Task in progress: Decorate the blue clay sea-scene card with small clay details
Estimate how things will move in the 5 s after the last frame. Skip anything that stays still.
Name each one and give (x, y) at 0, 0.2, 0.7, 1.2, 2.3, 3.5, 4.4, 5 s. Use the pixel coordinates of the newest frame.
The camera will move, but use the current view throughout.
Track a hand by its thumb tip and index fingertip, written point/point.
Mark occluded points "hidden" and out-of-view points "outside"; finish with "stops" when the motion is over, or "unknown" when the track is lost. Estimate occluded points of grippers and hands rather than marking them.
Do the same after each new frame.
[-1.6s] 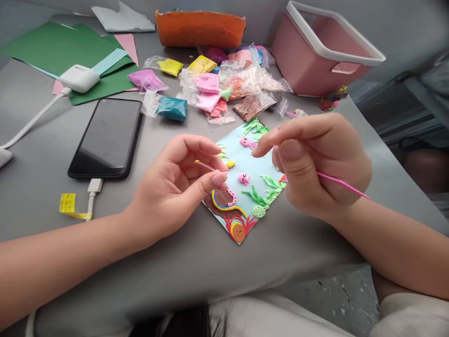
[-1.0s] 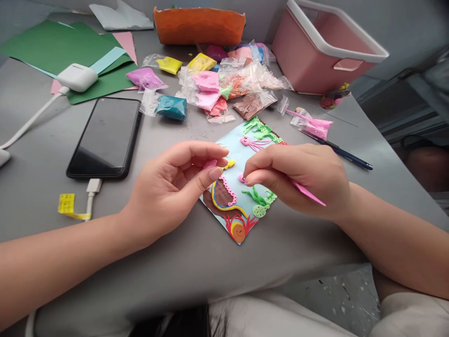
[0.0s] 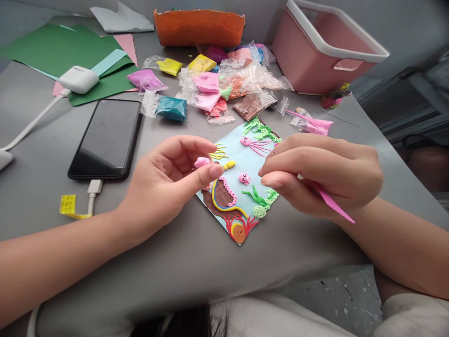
pink sculpting tool: (323, 194) (328, 192) (300, 206) (297, 215) (305, 205) (286, 196) (320, 174) (293, 209)
small lump of pink clay: (202, 163) (200, 163) (196, 162) (189, 160) (189, 158) (210, 186) (210, 180) (225, 180)
left hand: (230, 169)/(217, 155) (208, 142)/(214, 152) (242, 187)/(203, 177) (239, 190)/(195, 174) (231, 154)/(201, 170) (220, 192)/(215, 200) (218, 182)/(222, 196) (231, 183)/(233, 158)
right hand: (251, 175)/(259, 187) (257, 166)/(254, 178) (235, 199)/(242, 197) (261, 214)/(234, 186) (302, 227)/(274, 215) (242, 194)/(258, 209) (324, 162)/(270, 178) (238, 180)/(230, 193)

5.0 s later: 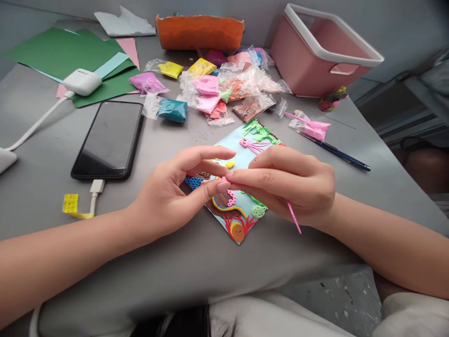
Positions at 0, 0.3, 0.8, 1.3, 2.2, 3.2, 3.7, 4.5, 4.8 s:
pink sculpting tool: (290, 208) (284, 193) (310, 186) (299, 188) (302, 205) (290, 196) (287, 201) stops
small lump of pink clay: (224, 180) (230, 174) (223, 171) (214, 169) (190, 163) (188, 161) (188, 161) (201, 176) (204, 184)
left hand: (230, 183)/(233, 158) (230, 180)/(225, 166) (227, 177)/(233, 161) (228, 173)/(228, 165) (227, 188)/(193, 176) (246, 185)/(193, 174) (242, 168)/(195, 175) (222, 177)/(202, 192) (222, 185)/(213, 199)
right hand: (237, 180)/(229, 192) (237, 177)/(235, 178) (259, 163)/(256, 166) (245, 175)/(242, 179) (235, 194)/(237, 188) (304, 201)/(279, 211) unknown

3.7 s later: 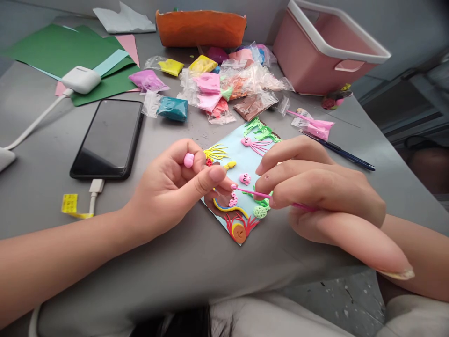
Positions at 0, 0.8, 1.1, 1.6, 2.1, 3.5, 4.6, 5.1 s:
pink sculpting tool: (291, 203) (294, 205) (290, 204) (287, 205) (295, 199) (294, 200) (305, 202) (296, 218)
small lump of pink clay: (189, 160) (201, 176) (205, 184) (208, 189) (210, 188) hidden (192, 161) (191, 169)
left hand: (245, 168)/(196, 175) (224, 177)/(203, 192) (223, 185)/(214, 199) (223, 188)/(214, 203) (223, 189)/(218, 202) (231, 184)/(228, 169) (236, 178)/(205, 176) (242, 190)/(197, 187)

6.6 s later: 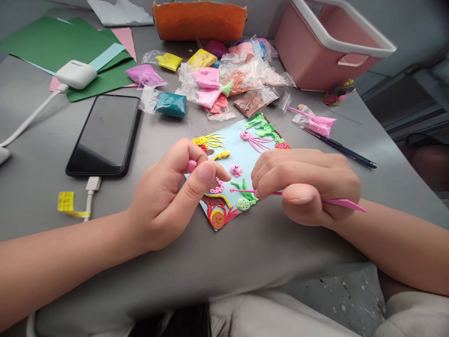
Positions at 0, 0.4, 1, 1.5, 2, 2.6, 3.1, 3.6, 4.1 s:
pink sculpting tool: (291, 196) (282, 196) (279, 199) (278, 196) (277, 196) (294, 186) (299, 186) (310, 225) (307, 218)
small lump of pink clay: (191, 167) (195, 165) (204, 173) (204, 175) (204, 174) hidden hidden hidden (233, 181)
left hand: (211, 164)/(207, 179) (212, 161)/(210, 180) (219, 171)/(211, 189) (219, 172)/(207, 191) (219, 172)/(207, 192) (222, 182)/(214, 193) (223, 187)/(214, 199) (230, 186)/(234, 189) (232, 189)/(227, 176)
right hand: (288, 203)/(265, 208) (242, 208)/(248, 201) (238, 212)/(243, 202) (250, 205)/(245, 203) (242, 203)/(244, 202) unknown

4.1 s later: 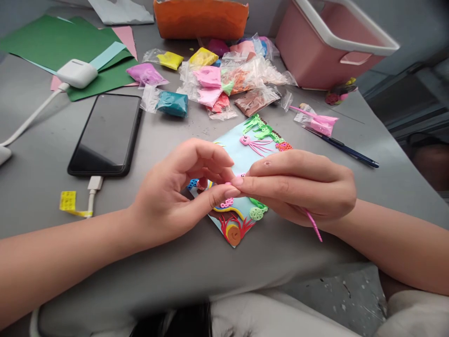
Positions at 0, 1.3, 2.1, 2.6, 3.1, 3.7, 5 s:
pink sculpting tool: (310, 218) (310, 217) (302, 192) (313, 209) (307, 207) (298, 204) (285, 196)
small lump of pink clay: (235, 181) hidden hidden (234, 170) hidden hidden hidden
left hand: (234, 189)/(229, 175) (238, 188)/(221, 170) (234, 169)/(237, 165) (236, 176)/(234, 170) (245, 186)/(225, 165) (233, 179)/(225, 162) (215, 157)/(217, 158)
right hand: (241, 188)/(236, 193) (244, 186)/(238, 191) (251, 171)/(244, 173) (239, 182)/(240, 188) (302, 226)/(242, 184) unknown

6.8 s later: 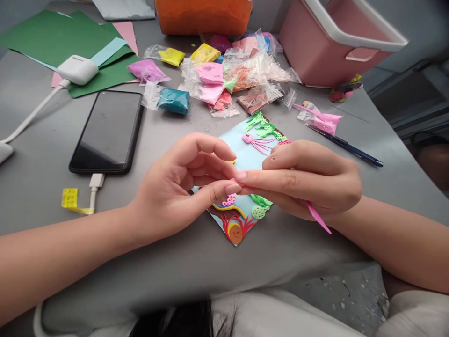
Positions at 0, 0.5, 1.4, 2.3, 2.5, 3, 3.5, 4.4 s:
pink sculpting tool: (312, 210) (316, 205) (307, 192) (321, 216) (318, 219) (306, 209) (294, 200) hidden
small lump of pink clay: (235, 182) (238, 175) (223, 167) hidden hidden hidden hidden hidden
left hand: (241, 188)/(228, 166) (238, 182)/(228, 168) (232, 175)/(247, 163) (256, 193)/(224, 179) (258, 200)/(220, 177) (240, 186)/(206, 175) (241, 185)/(209, 175) (239, 155)/(197, 158)
right hand: (244, 184)/(236, 189) (241, 179)/(240, 177) (251, 170)/(248, 174) (240, 197)/(243, 192) (244, 190)/(239, 193) unknown

